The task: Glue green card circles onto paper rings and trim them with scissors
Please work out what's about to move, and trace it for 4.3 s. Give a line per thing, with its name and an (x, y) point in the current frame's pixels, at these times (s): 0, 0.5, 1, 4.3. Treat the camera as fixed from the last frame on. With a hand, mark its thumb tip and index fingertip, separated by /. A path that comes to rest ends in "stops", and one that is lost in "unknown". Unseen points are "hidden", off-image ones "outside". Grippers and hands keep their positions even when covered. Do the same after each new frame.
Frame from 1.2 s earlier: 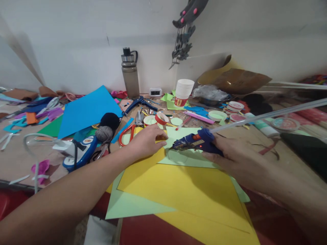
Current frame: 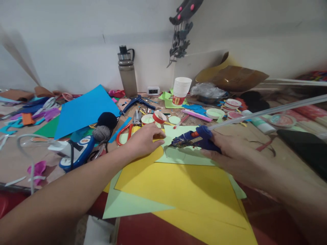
blue hot glue gun: (198, 137) (203, 136) (207, 133) hidden
right hand: (200, 145)/(204, 149) (205, 144)/(207, 147) (207, 139)/(219, 146) unknown

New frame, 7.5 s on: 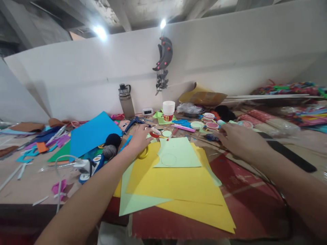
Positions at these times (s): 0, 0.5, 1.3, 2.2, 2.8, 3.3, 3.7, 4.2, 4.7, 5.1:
blue hot glue gun: (217, 137) (227, 141) stops
red paper cup ring: (154, 133) (166, 131) (170, 156) (169, 159) stops
left hand: (151, 136)/(153, 131) (165, 131)/(162, 134) (157, 132)/(155, 140) (159, 137)/(156, 143) (158, 137)/(157, 143) (159, 138)/(156, 144) (159, 138)/(157, 143) (159, 139)/(157, 143) (164, 149)/(161, 149) (165, 159)/(162, 156)
right hand: (215, 130)/(220, 138) (166, 135)/(163, 118) (169, 165)/(162, 151) (168, 170)/(163, 153) (170, 154)/(163, 144) (173, 165)/(161, 155) (174, 164)/(161, 155) (173, 165)/(161, 154) (174, 164)/(165, 148) (175, 161)/(170, 155)

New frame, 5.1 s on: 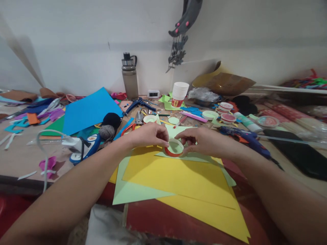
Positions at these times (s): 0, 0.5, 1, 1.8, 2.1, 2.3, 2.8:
left hand: (169, 147)/(166, 144) (169, 150)/(165, 144) (167, 144)/(165, 142) (168, 145)/(164, 143) (167, 145)/(164, 143) (166, 147)/(163, 144) (166, 141)/(163, 139)
right hand: (181, 150)/(175, 144) (181, 152)/(175, 141) (183, 148)/(175, 141) (182, 149)/(175, 141) (184, 148)/(176, 136) (183, 149)/(175, 139) (182, 151)/(175, 139)

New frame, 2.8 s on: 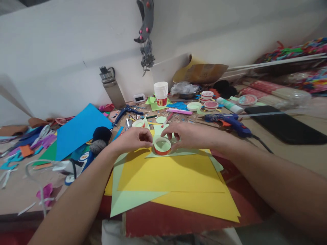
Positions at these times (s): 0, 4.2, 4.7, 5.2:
blue hot glue gun: (228, 120) (198, 148) (196, 149) (202, 143)
left hand: (154, 144)/(152, 142) (155, 157)/(157, 139) stops
right hand: (170, 150)/(163, 140) (207, 157)/(205, 159) (209, 158)/(200, 156) (213, 153)/(208, 155)

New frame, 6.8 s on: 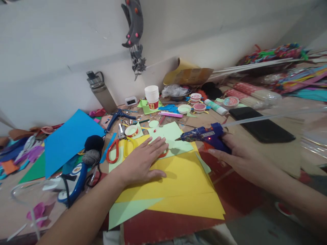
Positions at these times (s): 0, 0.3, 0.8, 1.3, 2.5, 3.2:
blue hot glue gun: (209, 134) (210, 133) (211, 131) (210, 130) hidden (189, 134)
left hand: (167, 178)/(171, 146) (168, 181)/(170, 148) (161, 165)/(164, 136) (166, 172)/(169, 145) (163, 154)/(161, 138) (165, 157)/(163, 140)

